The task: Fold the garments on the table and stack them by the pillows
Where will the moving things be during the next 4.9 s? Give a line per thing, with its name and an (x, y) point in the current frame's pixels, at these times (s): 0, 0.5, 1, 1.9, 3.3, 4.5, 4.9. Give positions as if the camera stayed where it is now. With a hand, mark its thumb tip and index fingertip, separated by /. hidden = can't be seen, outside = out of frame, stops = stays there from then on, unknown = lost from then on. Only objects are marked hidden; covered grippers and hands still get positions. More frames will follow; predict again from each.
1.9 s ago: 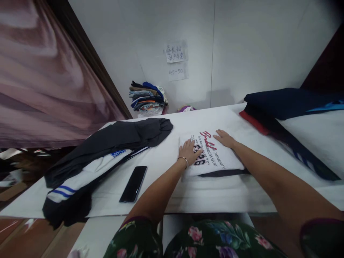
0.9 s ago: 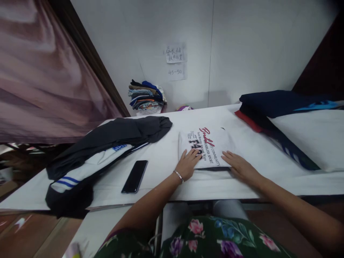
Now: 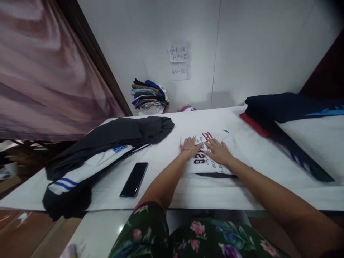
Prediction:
white printed sweatshirt: (212, 154) (211, 154) (214, 154) (217, 156) (217, 161) (217, 160) (213, 159)
left hand: (203, 143)/(196, 138) (197, 142)/(191, 139) (189, 139)/(188, 142) (189, 161)/(191, 160) unknown
right hand: (204, 150)/(205, 142) (219, 144)/(221, 138) (229, 142)/(227, 147) (238, 152)/(235, 153) (228, 143)/(233, 137) (230, 153)/(228, 145) (244, 179)/(231, 169)

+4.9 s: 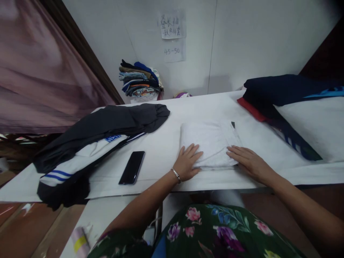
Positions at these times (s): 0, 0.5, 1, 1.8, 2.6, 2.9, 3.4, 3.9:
left hand: (198, 169)/(203, 152) (191, 167)/(198, 153) (203, 136)/(196, 128) unknown
right hand: (239, 162)/(226, 154) (237, 164)/(225, 154) (208, 129)/(210, 123) (210, 129)/(212, 125) (234, 141)/(241, 135) (237, 140)/(243, 129) (225, 156)/(223, 143) (217, 147)/(216, 137)

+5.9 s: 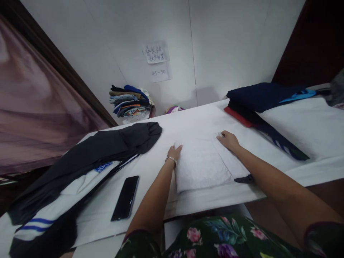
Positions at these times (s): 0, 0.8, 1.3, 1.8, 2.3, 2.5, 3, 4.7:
white printed sweatshirt: (205, 163) (206, 162) (205, 161) (204, 160) (205, 160) (204, 160) (205, 160) (208, 142)
right hand: (218, 137)/(220, 135) (219, 137)/(223, 142) (219, 137)/(223, 142) (223, 137)/(223, 138) (230, 163)/(226, 156) (236, 161)/(234, 154) (230, 154)/(233, 147) unknown

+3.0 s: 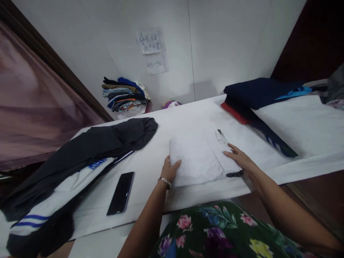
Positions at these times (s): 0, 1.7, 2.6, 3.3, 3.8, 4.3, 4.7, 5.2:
white printed sweatshirt: (199, 157) (203, 139) (203, 139) stops
left hand: (179, 161)/(171, 156) (183, 161)/(188, 145) (200, 153)/(193, 140) (195, 131)/(189, 127) (196, 133)/(190, 129) (194, 127)/(187, 125) (193, 128)/(187, 126) (189, 128)/(185, 126)

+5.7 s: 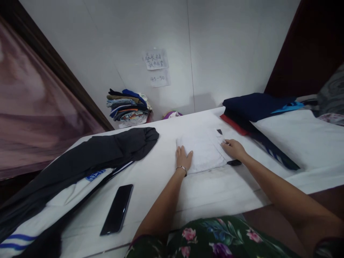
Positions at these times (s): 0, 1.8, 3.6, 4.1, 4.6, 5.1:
white printed sweatshirt: (202, 152) (205, 160) hidden (296, 112) hidden hidden
dark gray garment: (85, 158) (85, 158) (85, 158) (85, 158) (85, 158) (73, 170)
left hand: (191, 151)/(182, 146) (183, 156)/(187, 157) (236, 162)/(234, 163) (224, 169)/(222, 170) (180, 165)/(181, 166) (111, 168)/(108, 162)
right hand: (221, 144)/(222, 143) (227, 158)/(221, 153) unknown

